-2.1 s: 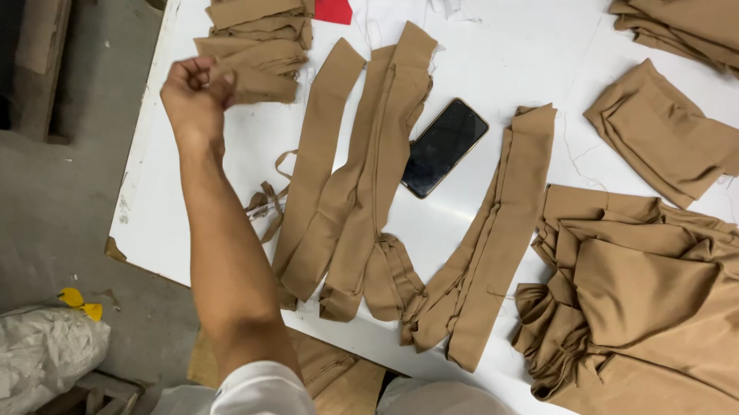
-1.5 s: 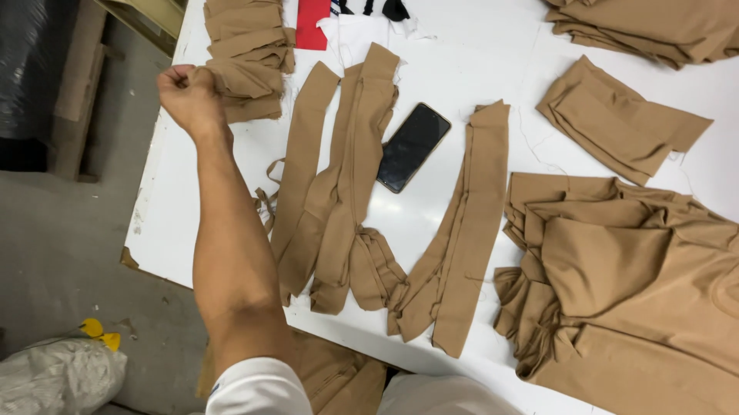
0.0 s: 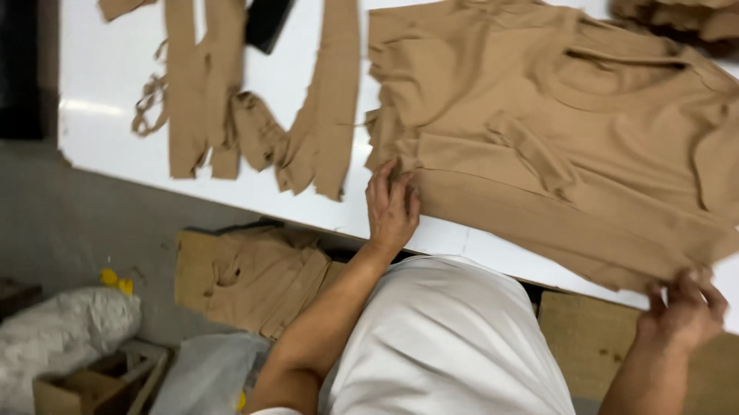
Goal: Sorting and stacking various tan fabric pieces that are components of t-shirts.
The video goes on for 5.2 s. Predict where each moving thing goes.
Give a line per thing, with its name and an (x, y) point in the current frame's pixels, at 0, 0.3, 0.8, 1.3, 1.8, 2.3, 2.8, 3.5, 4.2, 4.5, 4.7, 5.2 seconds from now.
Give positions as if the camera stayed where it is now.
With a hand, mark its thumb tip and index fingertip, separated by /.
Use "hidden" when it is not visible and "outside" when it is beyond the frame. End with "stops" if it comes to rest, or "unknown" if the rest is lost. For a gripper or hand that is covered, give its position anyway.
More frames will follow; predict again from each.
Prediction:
tan t-shirt: (572, 144) (567, 134) (485, 123) (470, 135) (527, 171) outside outside hidden hidden hidden hidden hidden
tan t-shirt: hidden hidden (643, 175) (643, 175) (643, 175) (643, 175) (643, 175) (565, 155) (555, 147) (540, 170) (540, 175) (573, 173)
left hand: (411, 190)/(411, 174) (372, 200)/(361, 187) (373, 201)/(361, 187) (357, 190)/(355, 182) (363, 190)/(359, 180) (369, 184)/(360, 177) (375, 175)/(364, 170) (425, 178)/(405, 167) (413, 169)/(394, 171) (377, 180)/(366, 186) (378, 164)/(366, 164) (447, 105)/(444, 106)
right hand: (681, 273)/(698, 281) (702, 270)/(714, 244) (425, 207)/(420, 157) (497, 171)/(506, 161) (627, 206)/(596, 172) outside outside (676, 271)/(675, 275) (683, 285)/(684, 290) (675, 324)/(681, 336) (667, 309)/(672, 315) (604, 238)/(606, 233)

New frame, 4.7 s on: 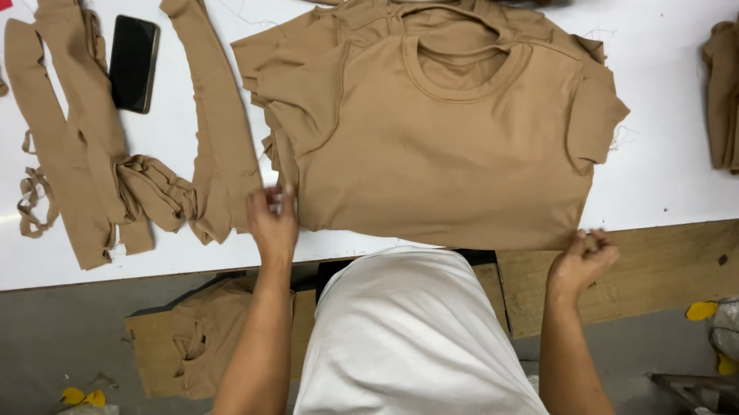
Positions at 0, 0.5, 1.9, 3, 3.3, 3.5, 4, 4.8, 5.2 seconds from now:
tan t-shirt: (445, 150) (458, 142) (494, 138) (497, 140) (497, 140) (496, 141) (463, 130) (456, 138) (454, 141)
left hand: (288, 187)/(278, 191) (321, 115)/(319, 117) (407, 167)/(394, 134) (374, 114)/(379, 121) (377, 115)/(382, 119) (378, 115)/(383, 118) (202, 135)/(209, 132) (309, 196)/(302, 195) (220, 199)/(216, 197)
right hand: (584, 233)/(590, 237) (510, 189)/(511, 184) (415, 138)/(419, 113) (443, 117)/(408, 119) (444, 118)/(406, 117) (452, 117)/(407, 118) (380, 148)/(371, 106) (316, 157)/(303, 123) (335, 188)/(327, 152)

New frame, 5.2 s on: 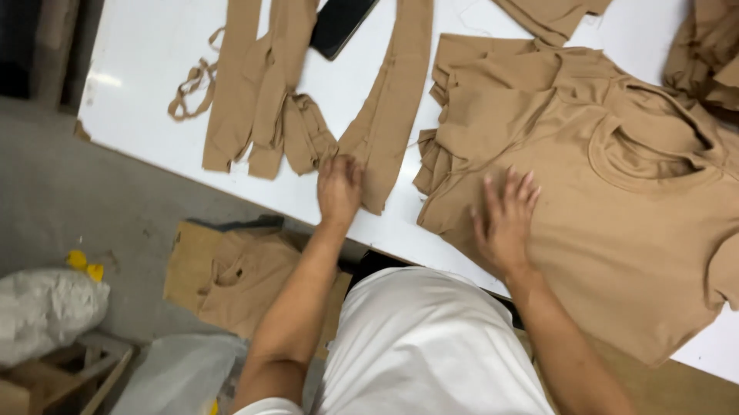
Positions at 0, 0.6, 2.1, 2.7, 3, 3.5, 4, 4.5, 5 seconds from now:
long tan fabric strip: (398, 98) (396, 100) (528, 209) (552, 203) (550, 225) (591, 231) stops
left hand: (362, 169)/(357, 165) (355, 167)/(356, 164) (477, 152)/(458, 129) (474, 165)/(449, 140) (446, 149)/(436, 138) (192, 27)/(196, 34) outside outside outside
right hand: (472, 209)/(486, 176) (421, 242)/(438, 219) (667, 299)/(677, 289) (659, 276)/(709, 263) (466, 224)/(496, 189) (482, 202)/(507, 190) (486, 212)/(514, 191) stops

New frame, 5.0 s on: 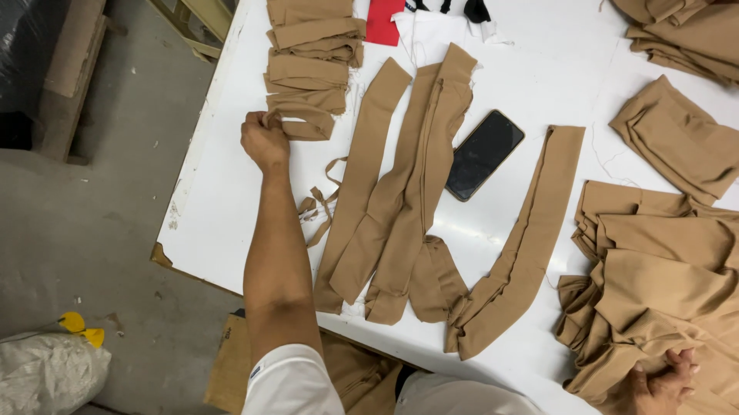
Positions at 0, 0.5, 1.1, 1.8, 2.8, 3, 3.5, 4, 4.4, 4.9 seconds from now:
short tan fabric band: (303, 115) (309, 156) (698, 393) outside outside outside outside outside outside (712, 409)
short tan fabric band: (306, 103) (302, 129) (669, 385) outside stops
left hand: (270, 120)/(268, 119) (298, 157)/(293, 137) (665, 364)/(678, 341) (677, 388)/(681, 374) (684, 414)/(703, 405) outside/(707, 410) outside/(738, 411) outside outside (691, 386)/(679, 376)
right hand: (637, 371)/(670, 353) (642, 379)/(696, 361) (689, 414)/(690, 403) outside outside outside outside outside outside outside

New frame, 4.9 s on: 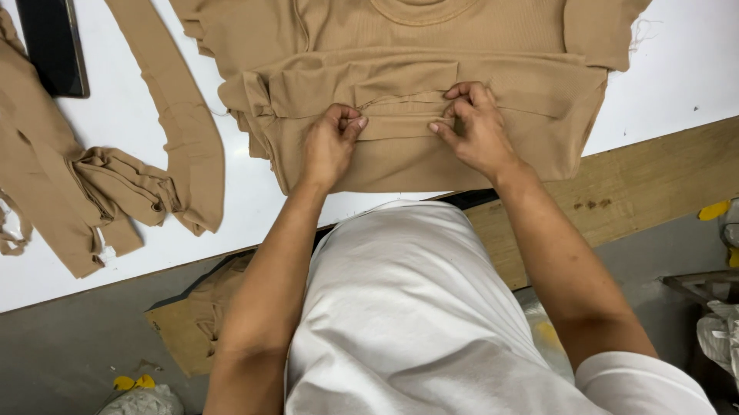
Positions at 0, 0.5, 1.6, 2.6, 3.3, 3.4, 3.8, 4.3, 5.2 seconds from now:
tan t-shirt: (427, 69) (427, 69) (427, 69) (432, 80) (365, 92) (356, 98) (355, 112) (391, 240) outside
short tan fabric band: (406, 81) (406, 81) (404, 103) (402, 111) hidden hidden hidden hidden hidden
left hand: (363, 118)/(358, 115) (366, 122)/(355, 112) (360, 129)/(367, 113) (303, 177)/(281, 176) (308, 183)/(307, 169) (303, 182)/(305, 171) (310, 195)/(289, 158) (317, 272)/(337, 223) outside
right hand: (437, 126)/(450, 119) (446, 116)/(451, 96) (449, 122)/(448, 102) (577, 165)/(584, 167) (322, 191)/(319, 160) (288, 219)/(281, 177) (370, 149)/(407, 124) (511, 260)/(488, 235) outside

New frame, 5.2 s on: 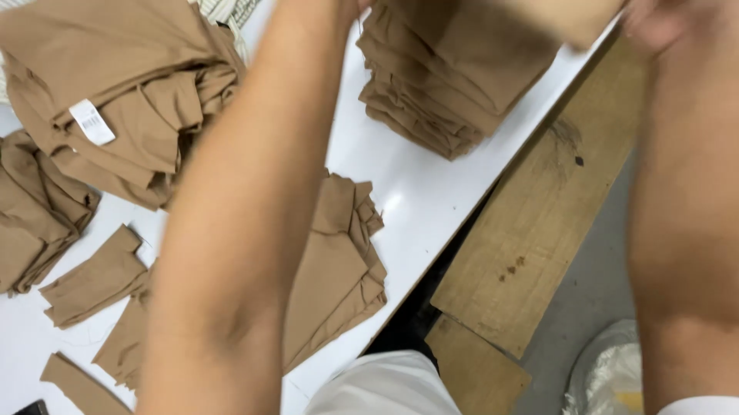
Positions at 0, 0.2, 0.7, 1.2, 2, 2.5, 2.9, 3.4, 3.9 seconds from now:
tan t-shirt: (554, 17) (493, 28) (428, 65) hidden hidden hidden hidden hidden hidden
tan t-shirt: (329, 271) (329, 271) (329, 271) (247, 290) (197, 389) (159, 309) (231, 296) (246, 293) (246, 293)
left hand: outside outside (233, 311)/(210, 322) (197, 405)/outside outside outside outside outside outside
right hand: (547, 59)/(557, 36) (568, 24)/(597, 2) (336, 267)/(343, 226) (345, 234)/(352, 234) unknown

